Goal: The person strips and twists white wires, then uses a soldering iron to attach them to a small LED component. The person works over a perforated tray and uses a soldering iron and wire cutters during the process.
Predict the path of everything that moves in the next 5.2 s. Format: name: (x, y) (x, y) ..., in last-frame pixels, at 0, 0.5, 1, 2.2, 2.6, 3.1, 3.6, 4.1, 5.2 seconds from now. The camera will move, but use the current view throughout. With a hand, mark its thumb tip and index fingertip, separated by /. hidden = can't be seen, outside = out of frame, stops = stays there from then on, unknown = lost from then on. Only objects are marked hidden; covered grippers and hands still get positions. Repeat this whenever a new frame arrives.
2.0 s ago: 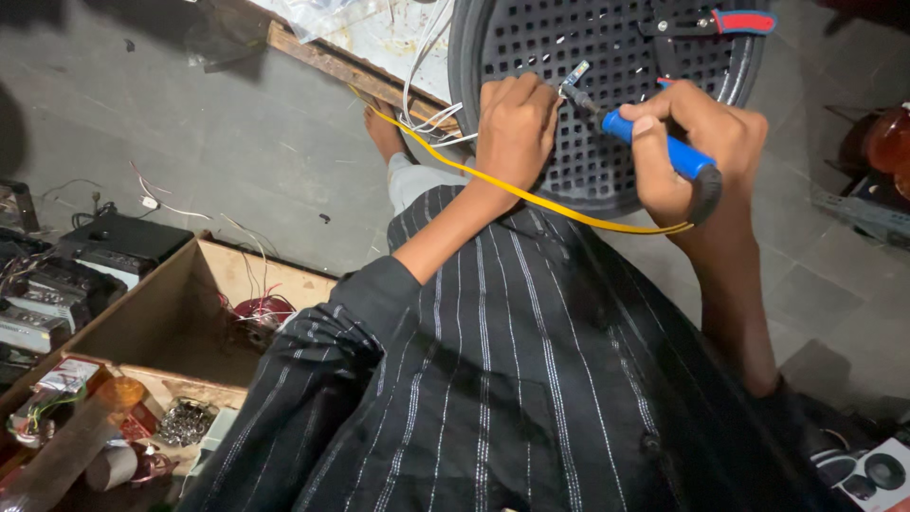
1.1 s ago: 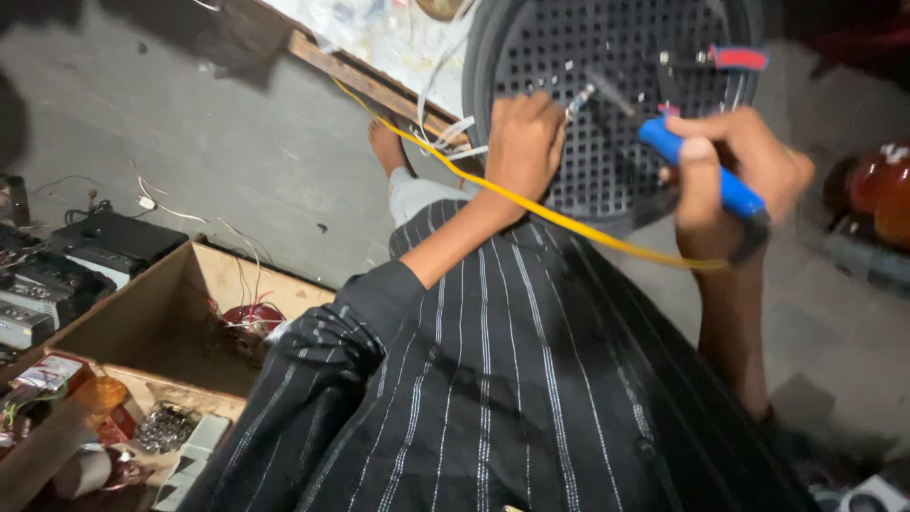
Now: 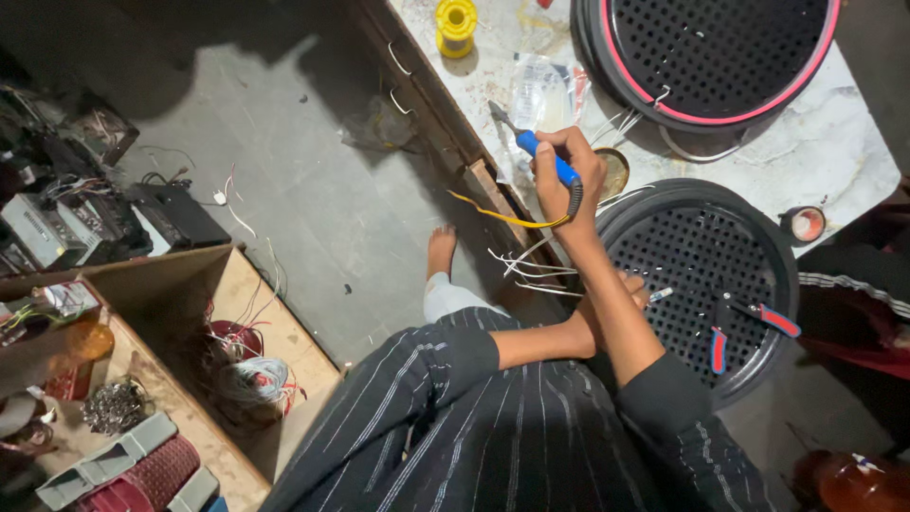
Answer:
blue soldering iron with yellow cord: (535, 145) (530, 150) (548, 158) (716, 265) (767, 394) (760, 388) (763, 377) (744, 362) (725, 343)
small LED component with white wires: (658, 296) (660, 295) (659, 297) (671, 292) (679, 295) (684, 291) (681, 284) stops
left hand: (641, 322)/(639, 309) (645, 324)/(643, 309) (643, 324)/(645, 301) (645, 306)/(643, 304) (660, 306)/(661, 302) (667, 303)/(665, 300) (668, 297)/(661, 297) (668, 295)/(663, 294) (662, 292)/(657, 290)
right hand: (545, 142)/(541, 142) (542, 148)/(536, 146) (565, 157)/(557, 156) (744, 281)/(726, 269) (799, 413)/(780, 399) (789, 404)/(772, 396) (791, 390)/(774, 384) (770, 369)/(754, 364) (744, 345)/(735, 349)

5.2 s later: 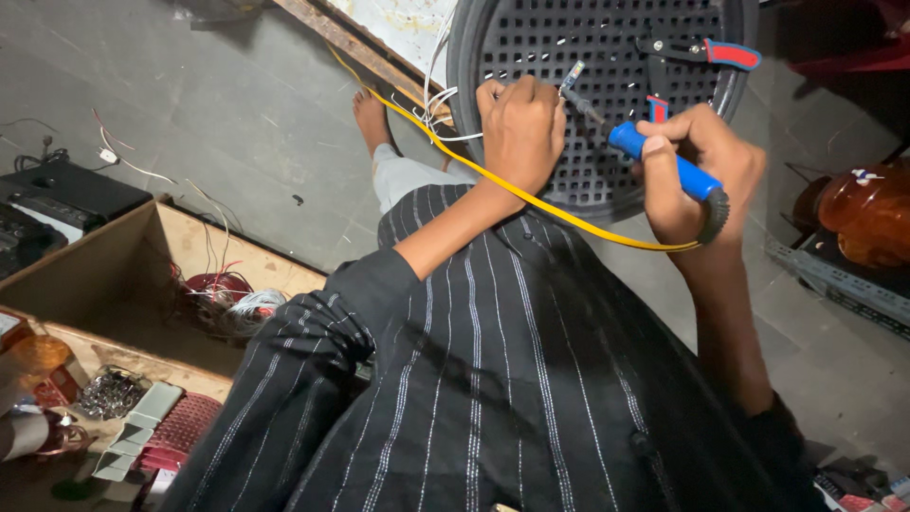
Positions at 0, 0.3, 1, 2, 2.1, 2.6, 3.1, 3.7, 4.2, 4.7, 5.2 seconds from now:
blue soldering iron with yellow cord: (634, 142) (634, 139) (632, 140) (632, 135) (630, 135) (627, 137) (625, 135) (626, 134) (641, 144) (660, 150) (671, 153)
right hand: (656, 135)/(649, 145) (657, 131)/(651, 141) (657, 133)/(653, 143) (658, 124)/(655, 139) (657, 126)/(653, 140) (653, 131)/(651, 141) (649, 127)/(649, 138) (653, 128)/(651, 136) (668, 131)/(656, 141) (689, 142)/(677, 151) (705, 150)/(690, 147)

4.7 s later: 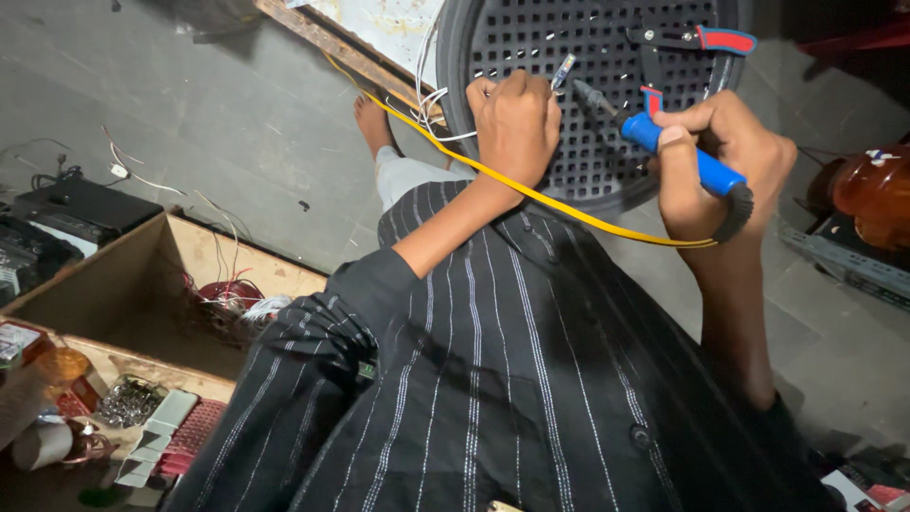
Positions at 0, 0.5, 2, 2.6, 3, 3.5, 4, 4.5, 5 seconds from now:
blue soldering iron with yellow cord: (648, 134) (659, 136) (670, 76) (634, 80) (676, 113) (691, 157) (678, 190) (651, 180) (651, 183)
small LED component with white wires: (562, 73) (564, 73) (591, 113) (571, 119) (555, 119) (561, 127) (559, 131) (552, 136) (558, 132)
left hand: (553, 100)/(546, 100) (556, 100)/(548, 101) (560, 120)/(559, 116) (559, 118)/(555, 108) (533, 117)/(536, 108) (526, 119)/(535, 112) (530, 128)/(536, 124) (515, 133)/(530, 126) (528, 134)/(534, 130)
right hand: (677, 124)/(666, 134) (692, 131)/(678, 129) (641, 111)/(647, 102) (606, 128)/(617, 111) (627, 146)/(651, 144) (689, 179)/(706, 159) (696, 205)/(691, 199) (675, 186)/(666, 181) (671, 190)/(666, 185)

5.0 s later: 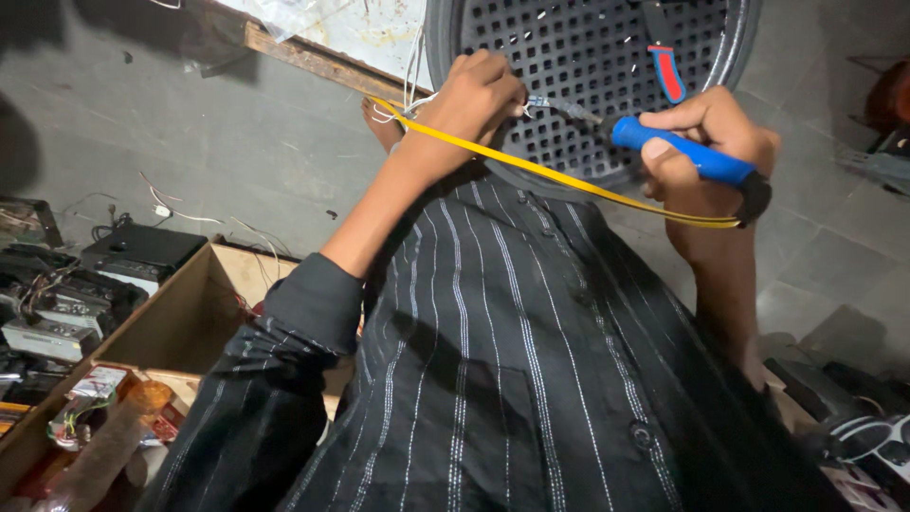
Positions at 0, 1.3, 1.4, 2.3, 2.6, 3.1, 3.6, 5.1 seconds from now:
blue soldering iron with yellow cord: (637, 137) (615, 134) (614, 134) (599, 131) (590, 123) (594, 129) (590, 127) (590, 136)
right hand: (658, 140)/(656, 135) (629, 132)/(628, 135) (629, 132)/(628, 135) (606, 127)/(614, 132) (598, 120)/(604, 125) (605, 129)/(611, 129) stops

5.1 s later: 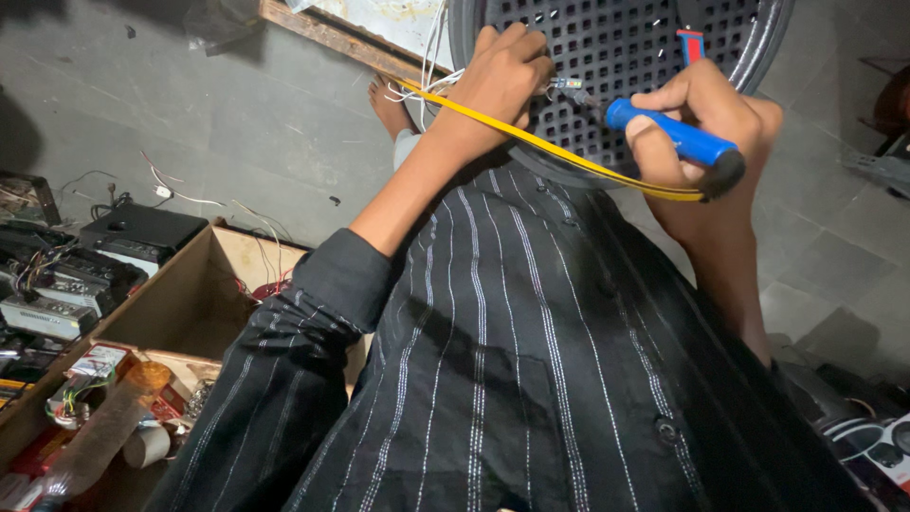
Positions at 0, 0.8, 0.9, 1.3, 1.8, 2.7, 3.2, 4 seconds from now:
blue soldering iron with yellow cord: (633, 119) (644, 128) (651, 129) (684, 110) (651, 35) (638, 25) (636, 26) (711, 21)
left hand: (523, 100)/(537, 85) (522, 100)/(534, 86) (526, 97)/(534, 88) (535, 85)/(539, 78) (547, 91)/(539, 88) (549, 86)/(545, 81) (552, 85)/(543, 85) (540, 91)/(536, 84)
right hand: (642, 113)/(653, 113) (659, 127)/(666, 122) (667, 131)/(675, 126) (688, 132)/(699, 100) (602, 83)/(622, 79) (607, 77)/(610, 78) (606, 84)/(608, 81) (662, 82)/(673, 77)

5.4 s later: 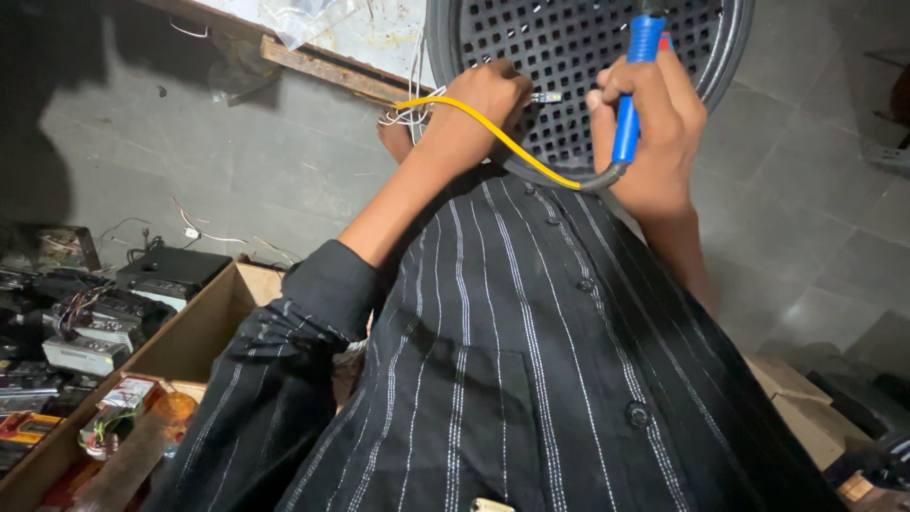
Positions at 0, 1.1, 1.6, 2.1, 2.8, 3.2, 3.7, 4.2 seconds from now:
blue soldering iron with yellow cord: (643, 46) outside outside outside outside (737, 121) (659, 123) (641, 126)
left hand: (518, 100)/(512, 99) (515, 99)/(520, 86) (533, 105)/(542, 101) (536, 105)/(542, 99) (514, 103)/(521, 100) (517, 96)/(518, 95) (522, 107)/(513, 102) (525, 107)/(517, 98)
right hand: (595, 95)/(613, 101) outside outside outside outside (784, 115)/(763, 120) (684, 112)/(670, 116) (664, 111)/(653, 120)

